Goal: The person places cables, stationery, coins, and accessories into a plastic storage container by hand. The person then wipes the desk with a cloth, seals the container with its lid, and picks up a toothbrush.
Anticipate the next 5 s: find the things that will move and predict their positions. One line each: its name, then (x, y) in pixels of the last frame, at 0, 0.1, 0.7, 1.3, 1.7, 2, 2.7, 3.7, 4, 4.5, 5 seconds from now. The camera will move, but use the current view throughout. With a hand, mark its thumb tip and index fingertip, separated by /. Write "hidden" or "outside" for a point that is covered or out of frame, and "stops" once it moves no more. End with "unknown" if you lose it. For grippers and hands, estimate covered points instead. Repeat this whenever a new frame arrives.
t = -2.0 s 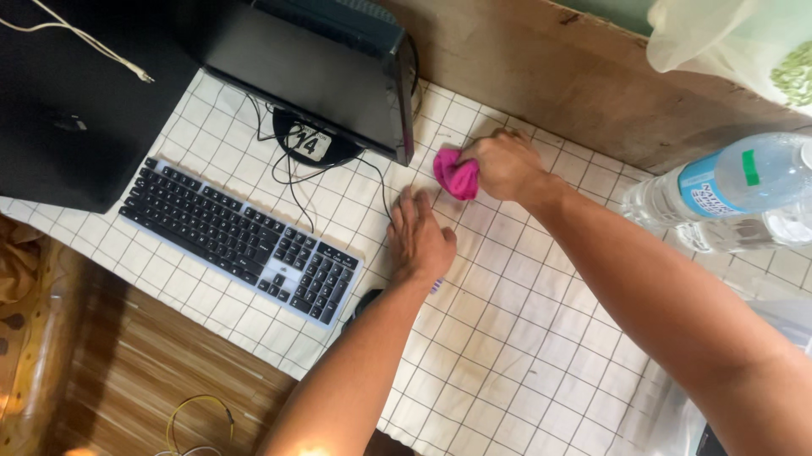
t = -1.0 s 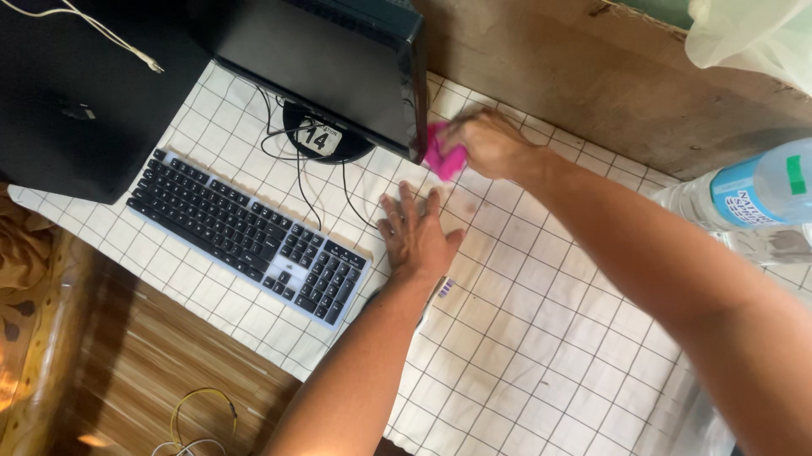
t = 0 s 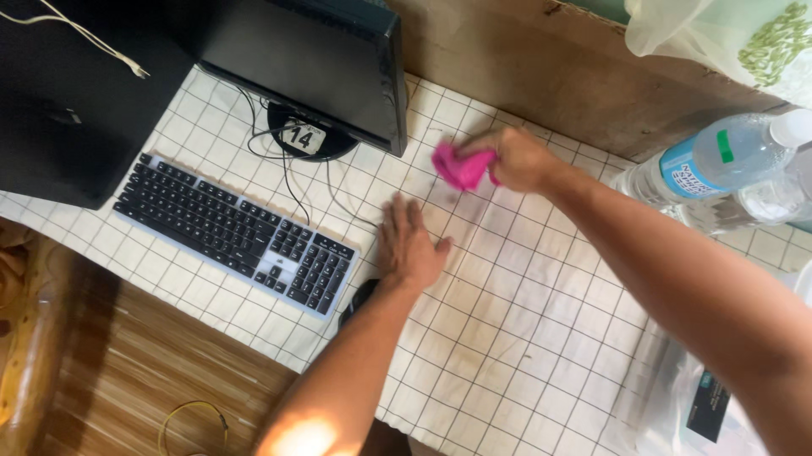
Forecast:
pink cloth: (462, 166) (446, 133) (366, 186) (492, 256) (494, 267) (536, 181) (535, 219) (569, 162) (557, 235) (581, 159) (538, 273)
left hand: (450, 240)/(410, 196) (452, 253)/(425, 211) (415, 286)/(407, 255) (411, 276)/(412, 259) (428, 277)/(422, 243) (462, 272)/(455, 230) (465, 276)/(453, 221) (467, 290)/(452, 223) stops
right hand: (497, 173)/(457, 163) (474, 159)/(439, 140) (403, 203)/(367, 174) (518, 248)/(479, 249) (522, 272)/(491, 281) (568, 195)/(536, 173) (561, 218)/(533, 212) (583, 187)/(571, 157) (564, 251)/(553, 233) (587, 180)/(586, 152) (562, 292)/(545, 263)

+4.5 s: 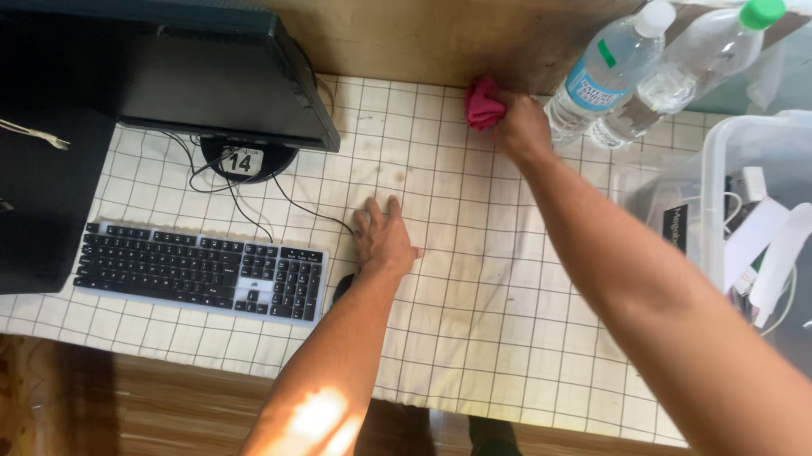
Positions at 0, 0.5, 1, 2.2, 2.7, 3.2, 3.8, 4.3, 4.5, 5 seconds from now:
pink cloth: (483, 104) (475, 216) (529, 207) (528, 207) (528, 209) (532, 153) (526, 119) (487, 205) (500, 150) (463, 215)
left hand: (423, 253)/(391, 197) (420, 255)/(386, 196) (469, 200)/(465, 173) (491, 150)/(489, 142) (500, 170)/(500, 164) (496, 172)/(500, 146) (503, 177)/(497, 160) (465, 185)/(458, 180) (467, 191)/(460, 184) (432, 207)/(434, 182)
right hand: (494, 121)/(486, 96) (500, 226)/(479, 205) (541, 228)/(527, 198) (522, 226)/(522, 202) (520, 228)/(524, 204) (545, 186)/(543, 149) (543, 147)/(537, 111) (509, 197)/(492, 186) (522, 163)/(504, 143) (482, 219)/(468, 202)

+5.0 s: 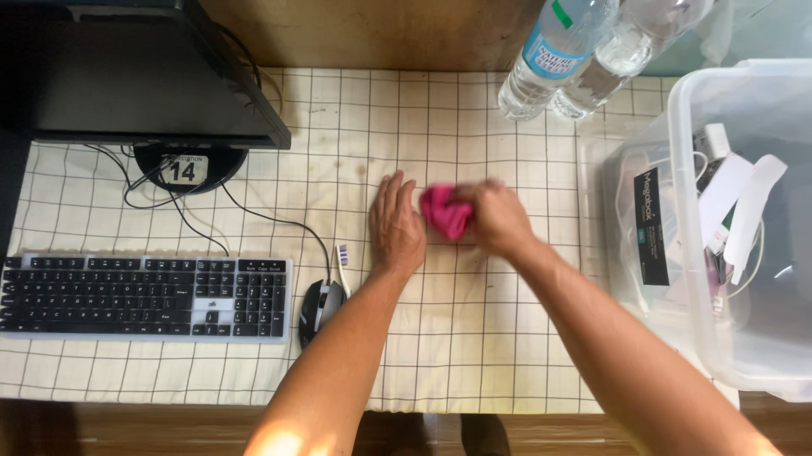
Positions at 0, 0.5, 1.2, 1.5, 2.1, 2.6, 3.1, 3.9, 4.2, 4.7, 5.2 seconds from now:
pink cloth: (445, 212) (427, 86) (372, 99) (384, 147) (447, 305) (467, 285) (412, 194) (423, 297) (452, 383) (489, 324) (490, 317)
left hand: (412, 207)/(411, 179) (406, 196)/(384, 165) (385, 188)/(360, 158) (378, 186)/(357, 159) (418, 250)/(389, 210) (437, 321)/(418, 273) (409, 318)/(381, 273) (380, 339)/(383, 279) (391, 371)/(404, 319) (398, 370)/(404, 318) (413, 392)/(423, 359)
right hand: (466, 214)/(450, 197) (444, 98)/(430, 68) (387, 108)/(370, 94) (394, 169)/(382, 145) (476, 304)/(448, 285) (486, 296)/(467, 268) (438, 210)/(415, 183) (437, 319)/(419, 300) (477, 371)/(451, 364) (497, 352)/(479, 326) (515, 340)/(490, 311)

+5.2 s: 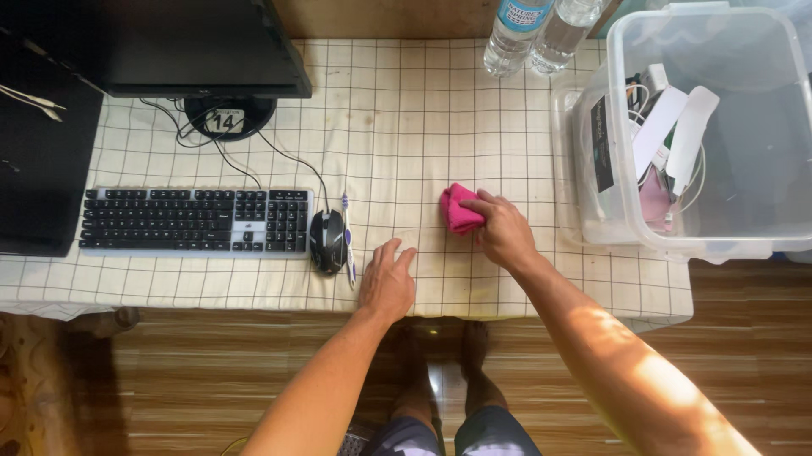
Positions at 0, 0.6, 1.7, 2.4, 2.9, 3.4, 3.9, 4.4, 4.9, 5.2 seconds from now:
pink cloth: (462, 209) (460, 233) (422, 237) (404, 244) (445, 244) (473, 320) (508, 209) (504, 267) (635, 287) (711, 265)
left hand: (405, 274)/(413, 250) (405, 278)/(408, 253) (398, 283)/(387, 254) (383, 281)/(370, 257) (401, 285)/(389, 273) (414, 297)/(387, 268) (448, 295)/(424, 270) (467, 296)/(446, 269) (511, 298)/(496, 262) (530, 305)/(519, 270)
right hand: (481, 226)/(462, 204) (478, 255)/(461, 232) (432, 252)/(410, 240) (423, 267)/(394, 253) (469, 255)/(447, 246) (486, 340)/(465, 319) (513, 224)/(499, 215) (515, 280)/(498, 272) (653, 306)/(631, 295) (736, 294)/(718, 265)

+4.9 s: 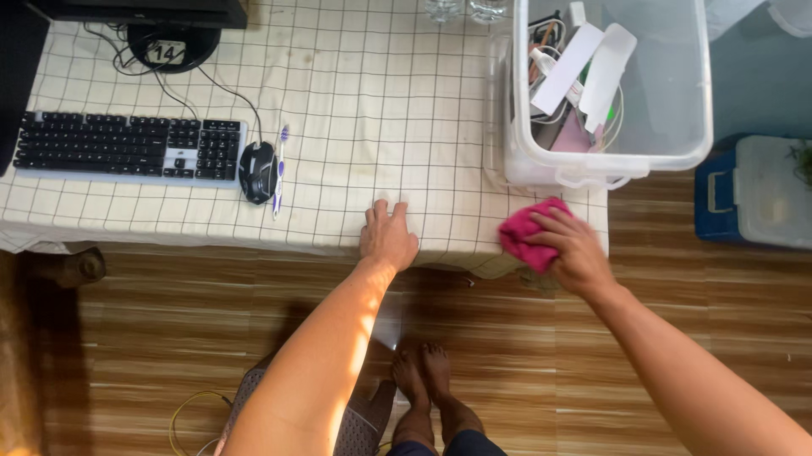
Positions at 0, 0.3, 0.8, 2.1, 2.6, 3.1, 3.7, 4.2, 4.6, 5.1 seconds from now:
pink cloth: (532, 234) (600, 214) (462, 254) (374, 175) (356, 223) (338, 61) (310, 120) (321, 83) (298, 202) (331, 127)
left hand: (411, 239)/(402, 205) (428, 245)/(421, 212) (412, 254)/(404, 233) (325, 250)/(301, 216) (307, 223)/(295, 185) (273, 173)/(238, 143) (282, 153)/(269, 138) (276, 142)/(266, 138) (262, 136)/(258, 137) (259, 147)/(255, 150)
right hand: (547, 253)/(527, 241) (621, 241)/(607, 214) (492, 269)/(470, 252) (386, 191)/(367, 174) (368, 221)/(343, 213) (345, 68)/(329, 45) (314, 102)/(294, 104) (322, 88)/(301, 74) (301, 212)/(278, 200) (328, 120)/(312, 114)

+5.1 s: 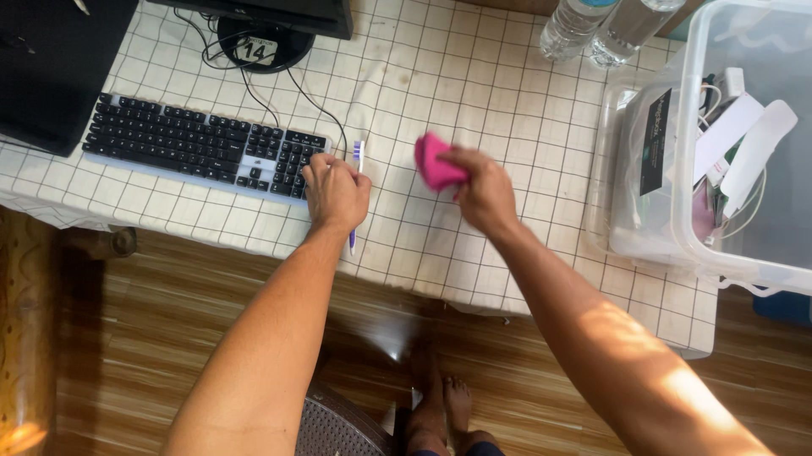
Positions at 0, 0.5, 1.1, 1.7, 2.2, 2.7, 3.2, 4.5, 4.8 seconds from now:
pink cloth: (439, 162) (378, 279) (473, 212) (499, 249) (474, 268) (495, 280) stops
clear plastic storage container: (733, 149) (733, 149) (733, 149) (733, 149) (733, 149) (733, 149) (721, 155) (617, 140) (563, 129)
left hand: (363, 179)/(356, 180) (360, 182)/(353, 185) (406, 199)/(392, 200) (420, 204)/(404, 201) (482, 205)/(461, 178) (622, 174)/(595, 151) (774, 119)/(715, 97) (647, 132)/(606, 102) (569, 127)/(534, 103)
right hand: (454, 165)/(435, 155) (392, 306)/(368, 292) (476, 241)/(466, 216) (526, 245)/(522, 224) (522, 276)/(521, 257) (747, 324)/(739, 316) outside outside (786, 113)/(770, 109)

